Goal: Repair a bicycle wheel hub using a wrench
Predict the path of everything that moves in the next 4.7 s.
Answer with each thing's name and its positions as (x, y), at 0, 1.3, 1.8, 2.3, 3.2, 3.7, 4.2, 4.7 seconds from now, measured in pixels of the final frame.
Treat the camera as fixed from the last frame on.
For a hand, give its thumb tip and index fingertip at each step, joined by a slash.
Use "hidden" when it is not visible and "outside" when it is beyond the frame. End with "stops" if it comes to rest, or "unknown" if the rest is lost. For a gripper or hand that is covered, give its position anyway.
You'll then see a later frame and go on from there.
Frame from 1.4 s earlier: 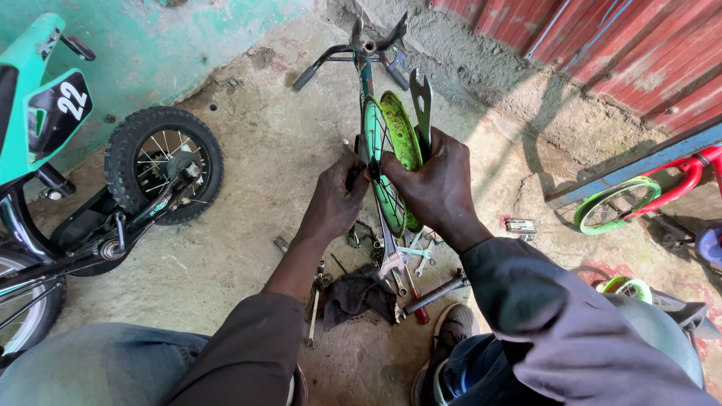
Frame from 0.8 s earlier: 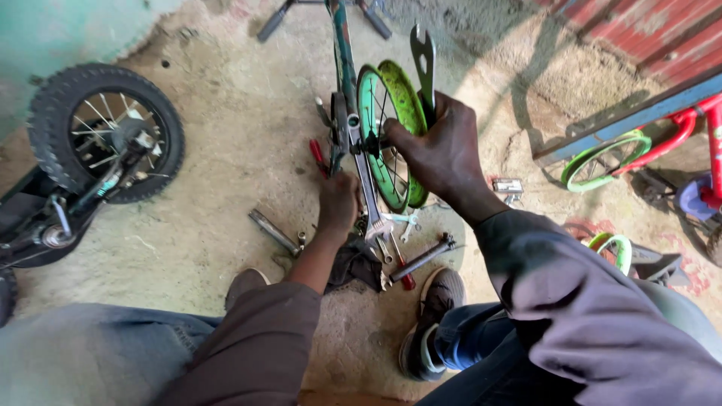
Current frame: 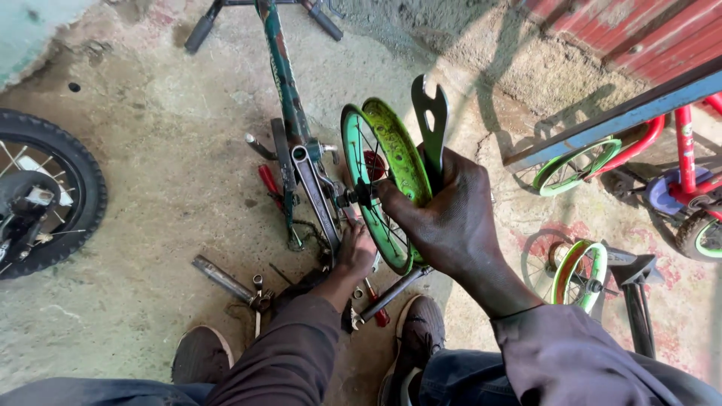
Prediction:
green spoked bicycle wheel rim: (384, 184) (346, 118) (301, 62) (264, 62) (277, 68) (217, 89) (112, 121) (58, 138)
flat black cone wrench with blue handle: (432, 138) outside (436, 41) (393, 83) (407, 100) (334, 187) (242, 208) (241, 167)
slim silver spanner: hidden (254, 135) (241, 115) (191, 124) (207, 119) (215, 205) (221, 275) hidden
left hand: (365, 238)/(367, 226) (255, 150)/(293, 117) (241, 143)/(287, 134) (179, 116)/(238, 165) (194, 118)/(238, 141) (101, 91)/(201, 137) (78, 95)/(145, 171) (48, 129)/(123, 169)
right hand: (386, 182)/(417, 196) (338, 111)/(388, 139) (302, 112)/(336, 109) (268, 134)/(299, 117) (284, 148)/(316, 125) (129, 245)/(161, 211) (336, 220)/(281, 236) (261, 159)/(301, 221)

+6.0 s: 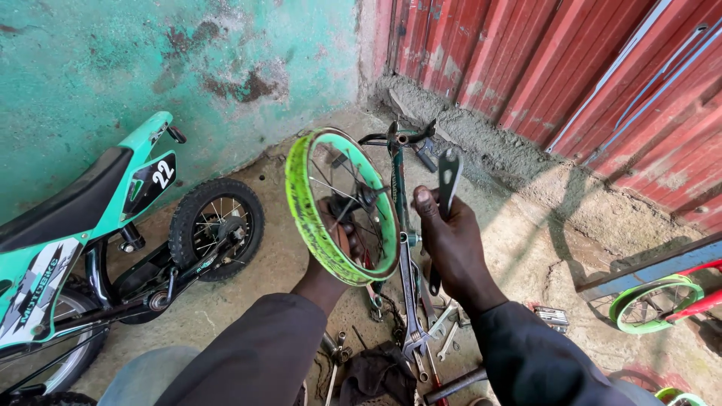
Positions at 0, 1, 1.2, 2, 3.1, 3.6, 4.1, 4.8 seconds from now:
green spoked bicycle wheel rim: (343, 206) (352, 214) (350, 217) (353, 217) (353, 217) (354, 216) (356, 216) (360, 217)
slim silver spanner: hidden (362, 301) (359, 301) (350, 299) stops
left hand: (304, 240)/(314, 253) (336, 205)/(348, 222) (334, 209)/(344, 225) (330, 208)/(339, 224) (326, 204)/(340, 220) (329, 204)/(344, 211) (331, 202)/(341, 220) (334, 206)/(344, 220)
right hand: (422, 189)/(417, 212) (432, 199)/(433, 193) (421, 205)/(413, 199) (400, 216)/(399, 204) (398, 224)/(399, 207) (410, 207)/(405, 208) (404, 213)/(403, 199) (401, 215)/(398, 207)

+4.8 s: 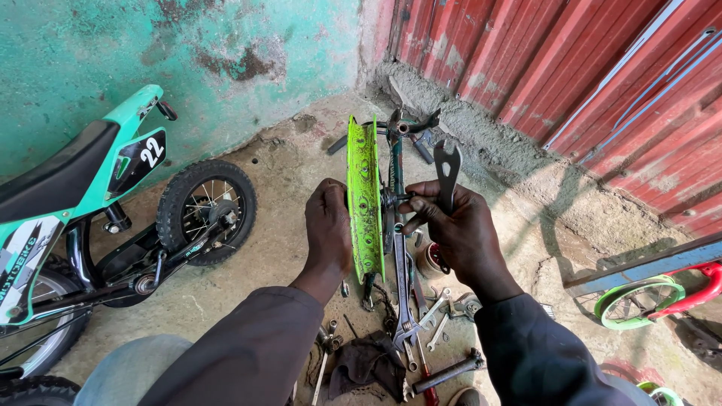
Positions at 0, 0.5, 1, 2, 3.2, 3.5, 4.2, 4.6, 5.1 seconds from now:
green spoked bicycle wheel rim: (365, 201) (369, 200) (367, 202) (384, 200) (382, 178) (383, 179) (371, 194) (362, 187) (391, 192)
flat black cone wrench with blue handle: (446, 201) (448, 206) (444, 200) (437, 223) (442, 204) (450, 228) (443, 236) (435, 203) (466, 210)
slim silver spanner: (344, 283) (344, 283) (343, 283) hidden (334, 255) (328, 256) (317, 273) (320, 270) (330, 272)
left hand: (338, 189)/(347, 204) (339, 190)/(351, 201) (338, 190)/(351, 201) (353, 176)/(359, 195) (365, 160)/(371, 182) (355, 157)/(367, 175) (343, 173)/(352, 191) (335, 168)/(342, 186) (365, 174)/(373, 189)
right hand: (409, 201)/(406, 192) (440, 175)/(418, 205) (407, 209)/(413, 198) (435, 187)/(418, 239) (421, 188)/(419, 189) (434, 171)/(415, 203) (418, 178)/(402, 220) (404, 204)/(406, 190) (425, 202)/(428, 197)

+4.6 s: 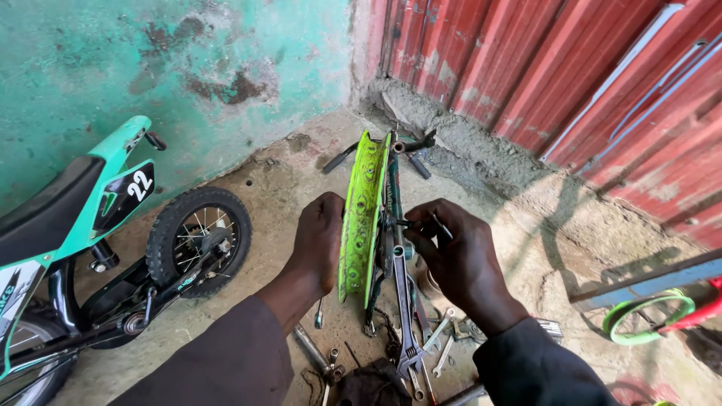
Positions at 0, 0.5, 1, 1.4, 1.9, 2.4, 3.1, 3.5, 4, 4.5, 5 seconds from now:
green spoked bicycle wheel rim: (363, 218) (393, 223) (386, 221) (385, 218) (380, 219) (377, 220) (382, 217) (385, 220) (386, 222) (380, 221) (374, 224)
flat black cone wrench with blue handle: (440, 235) (474, 243) (463, 239) (461, 231) (452, 236) (442, 236) (441, 237) (455, 242) (452, 243) (443, 244) (439, 242)
left hand: (334, 197)/(342, 217) (365, 203)/(374, 217) (359, 200)/(369, 213) (356, 196)/(368, 211) (354, 199)/(366, 212) (348, 199)/(359, 213) (349, 195)/(360, 207) (356, 197)/(364, 212) (354, 198)/(364, 210) (352, 200)/(361, 211) (346, 203)/(357, 214)
right hand: (408, 237)/(409, 222) (430, 236)/(433, 228) (430, 227)/(424, 252) (417, 227)/(422, 235) (410, 237)/(416, 230) (414, 225)/(414, 238) (402, 241)/(408, 218) (409, 246)/(420, 225) (419, 233)/(420, 232) (402, 246)/(410, 229) (400, 243)/(407, 221)

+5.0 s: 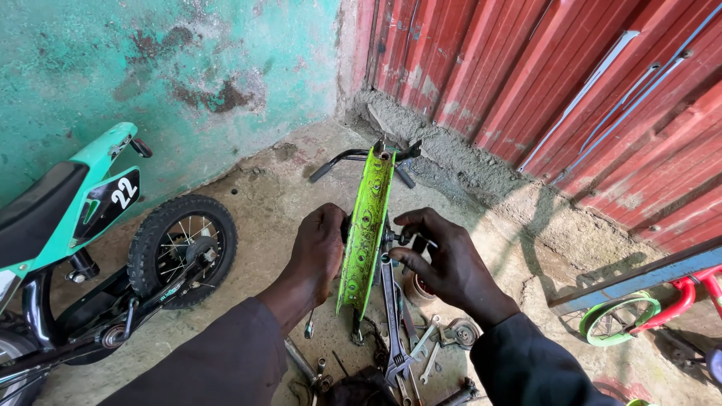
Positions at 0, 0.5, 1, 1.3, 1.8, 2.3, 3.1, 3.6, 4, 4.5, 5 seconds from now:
green spoked bicycle wheel rim: (365, 232) (366, 232) (365, 232) (368, 233) (367, 233) (364, 229) (356, 220) (366, 225) (365, 230) (358, 229) (358, 234)
flat black cone wrench with blue handle: (429, 248) (435, 245) (429, 250) (431, 251) (430, 249) (434, 243) (441, 235) (424, 234) (421, 232) (406, 235) (404, 237)
slim silver spanner: (311, 318) (311, 318) (310, 318) (311, 318) (310, 317) (310, 316) (306, 297) (315, 301) (317, 305) (314, 307) (313, 310)
left hand: (337, 213)/(347, 223) (338, 212)/(347, 224) (337, 212)/(347, 225) (338, 211)/(348, 222) (336, 211)/(346, 222) (334, 208)/(344, 220) (326, 200)/(339, 217) (343, 205)/(350, 220) (342, 206)/(349, 223) (334, 204)/(338, 223) (340, 210)/(346, 229)
right hand: (391, 250)/(398, 229) (408, 230)/(403, 245) (396, 245)/(402, 236) (399, 247)/(401, 236) (401, 237)/(402, 247) (389, 248)/(399, 234) (412, 225)/(408, 219) (409, 225)/(399, 254) (406, 225)/(400, 261) (391, 238)/(394, 241) (392, 236)/(398, 261)

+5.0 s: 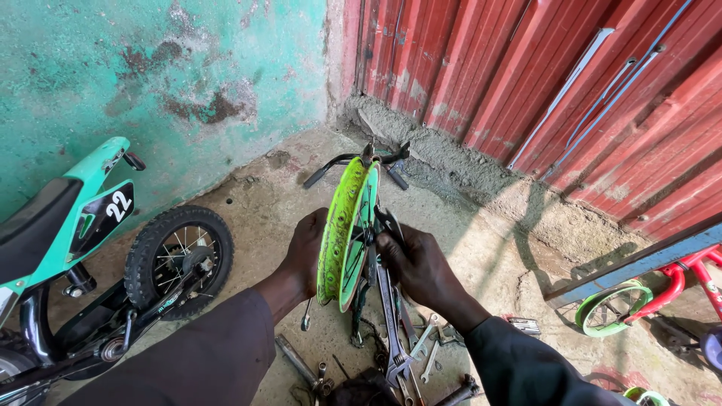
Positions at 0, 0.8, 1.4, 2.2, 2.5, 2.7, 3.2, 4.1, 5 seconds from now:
green spoked bicycle wheel rim: (349, 233) (358, 237) (355, 231) (364, 235) (359, 231) (360, 232) (355, 231) (368, 232) (336, 187)
flat black cone wrench with blue handle: (393, 233) (407, 262) (401, 244) (408, 248) (407, 237) (406, 252) (405, 240) (411, 251) (361, 266)
slim silver spanner: (308, 310) (303, 310) (306, 310) (307, 313) (307, 309) (310, 309) (312, 310) hidden (335, 261)
left hand: (330, 211)/(337, 229) (333, 214)/(341, 230) (326, 213)/(338, 229) (330, 214)/(342, 233) (329, 211)/(338, 227) (331, 211)/(340, 227) (328, 210)/(338, 222) (335, 207)/(343, 227) (311, 205)/(312, 206)
right hand: (381, 233)/(387, 257) (387, 229)/(383, 258) (378, 230)/(377, 247) (391, 227)/(389, 250) (378, 243)/(383, 236) (393, 223)/(379, 256) (377, 237)/(380, 234) (385, 231)/(386, 240) (367, 263)/(364, 260)

